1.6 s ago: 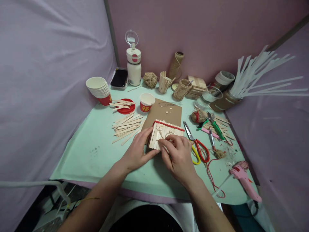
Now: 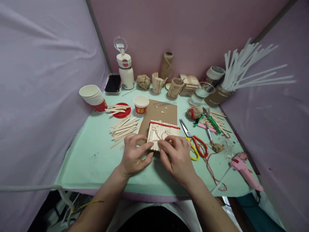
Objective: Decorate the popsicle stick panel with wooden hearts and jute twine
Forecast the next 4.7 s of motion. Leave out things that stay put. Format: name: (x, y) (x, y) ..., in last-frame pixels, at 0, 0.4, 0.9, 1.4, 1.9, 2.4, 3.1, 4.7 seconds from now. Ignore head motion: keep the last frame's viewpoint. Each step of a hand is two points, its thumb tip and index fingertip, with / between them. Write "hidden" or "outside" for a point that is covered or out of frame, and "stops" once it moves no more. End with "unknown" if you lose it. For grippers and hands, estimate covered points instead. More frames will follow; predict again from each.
popsicle stick panel with red stripe and twine decoration: (163, 137) (164, 137) (163, 137) (164, 137) (164, 137) (169, 138) (166, 135) (153, 131)
left hand: (151, 150)/(154, 144) (152, 150)/(154, 143) (149, 149)/(150, 145) (149, 148)/(148, 140) (148, 144)/(146, 131) (152, 127)/(157, 123) (151, 127)/(153, 123) (130, 119)/(134, 116)
right hand: (162, 149)/(159, 143) (161, 149)/(158, 144) (159, 149)/(156, 144) (161, 149)/(158, 144) (184, 145)/(187, 133) (179, 157)/(187, 141) (158, 148)/(162, 136) (145, 155)/(180, 131)

